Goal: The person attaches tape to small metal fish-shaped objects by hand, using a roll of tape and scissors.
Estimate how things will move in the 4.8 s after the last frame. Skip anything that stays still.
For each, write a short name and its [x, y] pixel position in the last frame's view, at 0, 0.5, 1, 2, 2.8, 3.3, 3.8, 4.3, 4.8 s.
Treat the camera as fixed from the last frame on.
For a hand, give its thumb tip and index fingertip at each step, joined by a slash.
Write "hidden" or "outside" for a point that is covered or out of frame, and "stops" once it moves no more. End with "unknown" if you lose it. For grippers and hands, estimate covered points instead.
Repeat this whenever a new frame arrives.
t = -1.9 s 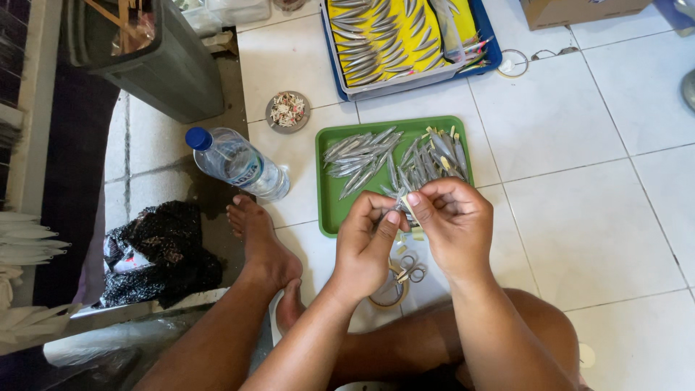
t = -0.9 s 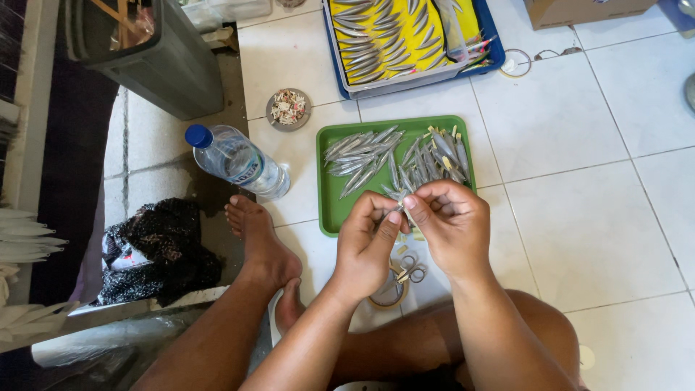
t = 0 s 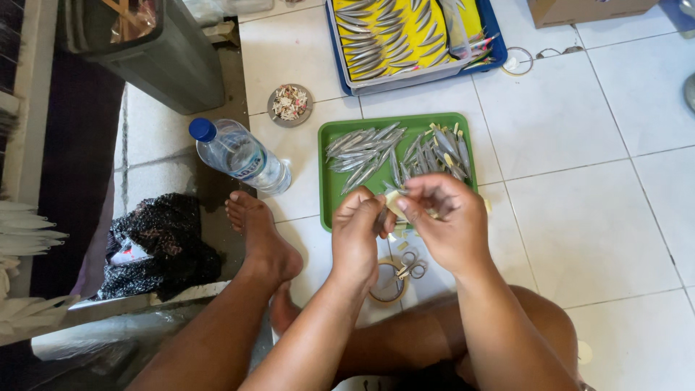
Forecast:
silver metal fish lure: [383, 215] [302, 147] [272, 118] [337, 142] [358, 163] [366, 183] [363, 181] [358, 175] [361, 174]
strip of yellow masking tape: [397, 204] [318, 136] [285, 101] [356, 139] [370, 152] stops
left hand: [382, 196]/[377, 216] [298, 136]/[299, 145] [263, 100]/[267, 108] [339, 148]/[341, 140] [353, 166]/[360, 155] [356, 170]/[367, 156] [353, 171]/[364, 153] [354, 162]/[359, 145] [357, 162]/[363, 145]

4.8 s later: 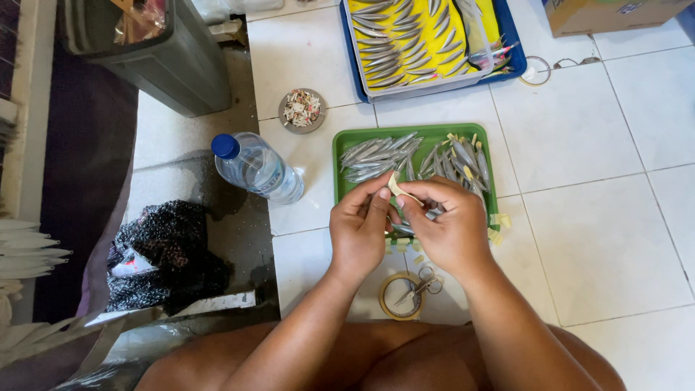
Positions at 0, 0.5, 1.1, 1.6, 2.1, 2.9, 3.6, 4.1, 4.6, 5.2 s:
silver metal fish lure: [388, 206] [391, 205] [396, 213] [397, 218] [396, 219] [395, 224] [396, 229] stops
strip of yellow masking tape: [397, 188] [398, 180] [405, 183] [405, 182] [405, 183] [405, 186] [404, 192] [404, 191] [407, 194] [420, 220]
left hand: [383, 193]/[390, 176] [385, 190]/[396, 181] [390, 194]/[398, 197] [394, 198]/[399, 201] [393, 195]/[398, 198] [401, 198]/[401, 205] [400, 206]/[409, 210] [399, 207]/[410, 209] [399, 213]/[406, 214] [420, 229]/[414, 234]
right hand: [401, 198]/[397, 186] [413, 188]/[408, 181] [414, 183]/[415, 172] [413, 178]/[420, 169] [412, 183]/[421, 173] [415, 181]/[427, 174] [404, 185]/[411, 191] [405, 183]/[413, 193] [419, 187]/[417, 203] [421, 205]/[417, 208]

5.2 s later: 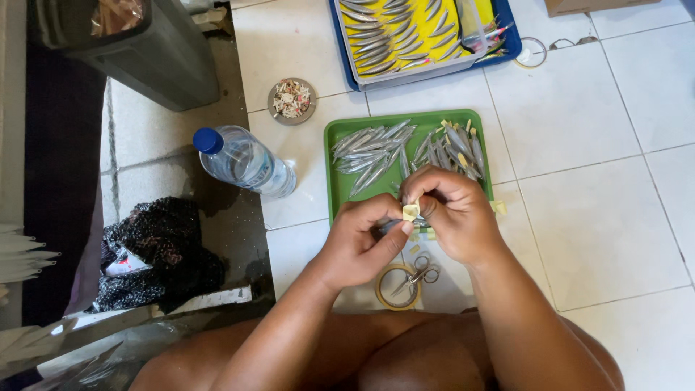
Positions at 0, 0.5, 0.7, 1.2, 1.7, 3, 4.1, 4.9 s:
silver metal fish lure: [390, 225] [383, 199] [384, 203] [392, 210] [395, 212] [382, 208] [379, 198] [394, 217]
strip of yellow masking tape: [410, 212] [404, 177] [407, 177] [417, 185] [415, 183] [406, 176] [402, 180] [417, 202]
left hand: [411, 221]/[405, 227] [391, 193]/[395, 189] [394, 194]/[396, 188] [404, 200]/[400, 199] [404, 204]/[401, 204] [395, 194]/[387, 201] [392, 194]/[391, 180] [417, 206]/[410, 207]
right hand: [411, 196]/[408, 200] [408, 187]/[413, 183] [410, 183]/[418, 184] [414, 184]/[420, 188] [419, 187]/[420, 186] [413, 179]/[413, 181] [422, 172]/[416, 157] [417, 186]/[417, 187]

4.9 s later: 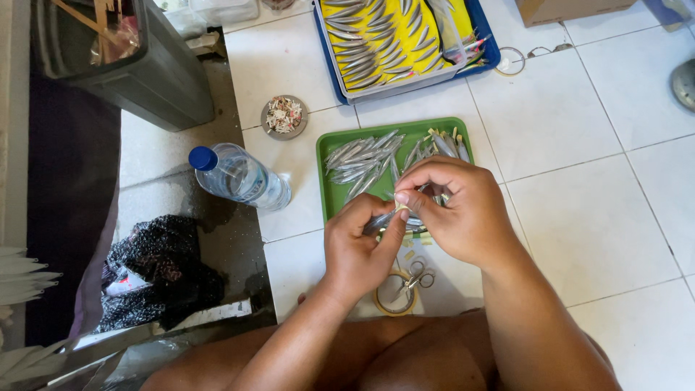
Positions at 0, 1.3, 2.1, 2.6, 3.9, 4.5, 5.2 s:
silver metal fish lure: [380, 222] [364, 206] [377, 216] [370, 217] [380, 224] [377, 223] [379, 228]
strip of yellow masking tape: [401, 206] [389, 190] [391, 198] [382, 206] [388, 211] [385, 210] [390, 217]
left hand: [401, 210]/[395, 211] [379, 198]/[373, 200] [378, 202]/[381, 202] [371, 202]/[388, 211] [383, 217]/[390, 248] [379, 214]/[384, 240] [378, 210]/[384, 251]
right hand: [400, 191]/[399, 192] [412, 198]/[405, 188] [398, 185]/[401, 194] [390, 196]/[389, 202] [381, 220]/[385, 215] [384, 219]/[387, 208] [387, 218]/[386, 210]

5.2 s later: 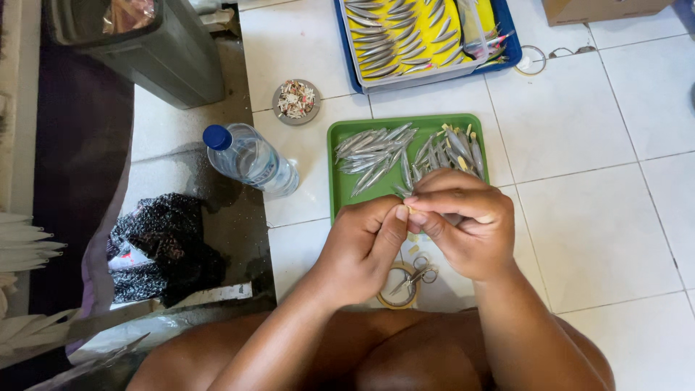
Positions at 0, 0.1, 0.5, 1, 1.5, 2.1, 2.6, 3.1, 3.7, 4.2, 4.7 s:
silver metal fish lure: [399, 220] [397, 221] [386, 223] [394, 221] [401, 223] [406, 218] [403, 219] [406, 224] [409, 231] [403, 239] [407, 220]
strip of yellow masking tape: [410, 210] [410, 212] [400, 209] [408, 208] [411, 209] [415, 207] [410, 208] [415, 212] [421, 218] [418, 235] [415, 209]
left hand: [400, 201]/[402, 243] [396, 202]/[400, 246] [408, 208]/[399, 248] [403, 205]/[407, 246] [400, 217]/[427, 220] [400, 210]/[428, 221] [401, 208]/[412, 243] [419, 218]/[428, 227] [419, 230]/[431, 242] [412, 246]/[406, 262] [412, 221]/[415, 228]
right hand: [407, 210]/[406, 203] [409, 209]/[407, 206] [414, 198]/[413, 213] [421, 204]/[411, 204] [417, 200]/[413, 200] [430, 193]/[419, 201] [422, 201]/[414, 201] [417, 210]/[420, 204] [422, 218]/[414, 213] [421, 244]/[413, 235] [424, 206]/[417, 199]

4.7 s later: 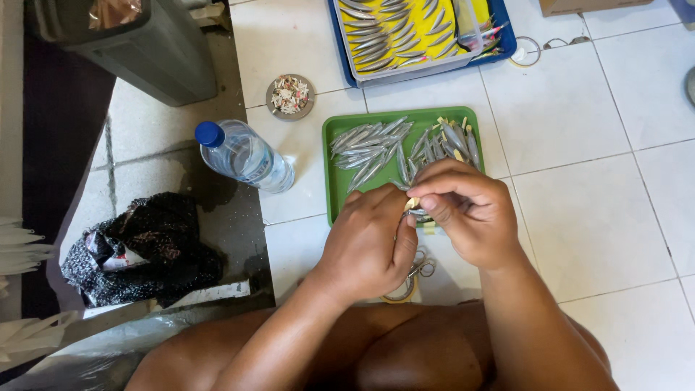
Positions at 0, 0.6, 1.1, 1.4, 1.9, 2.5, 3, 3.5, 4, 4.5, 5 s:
silver metal fish lure: [404, 214] [404, 218] [380, 189] hidden hidden hidden hidden hidden hidden [377, 229] [343, 196]
strip of yellow masking tape: [412, 203] [412, 204] [384, 176] hidden hidden hidden hidden hidden hidden [385, 207] [341, 179]
roll of masking tape: [397, 282] [397, 282] [397, 282] [397, 282] [397, 282] [397, 282] [397, 282] [397, 282] [397, 282] [393, 286] [385, 259]
small metal scissors: [417, 268] [417, 268] [417, 268] [417, 268] [417, 268] [406, 287] stops
left hand: [409, 215]/[411, 222] [410, 216]/[417, 227] [383, 183]/[409, 181] [359, 173]/[381, 183] [356, 185]/[369, 200] [359, 192]/[368, 207] [356, 193]/[366, 206] [353, 195]/[371, 204] [367, 196]/[386, 207] [376, 207]/[408, 205] [351, 189]/[362, 200]
right hand: [421, 199]/[413, 193] [418, 192]/[413, 195] [475, 150]/[463, 189] [439, 178]/[436, 189] [429, 244]/[431, 247] [415, 249]/[414, 252] [421, 253]/[423, 255] [466, 205]/[463, 201] [409, 276]/[402, 257] [400, 266]/[397, 264] [389, 240]/[380, 232]

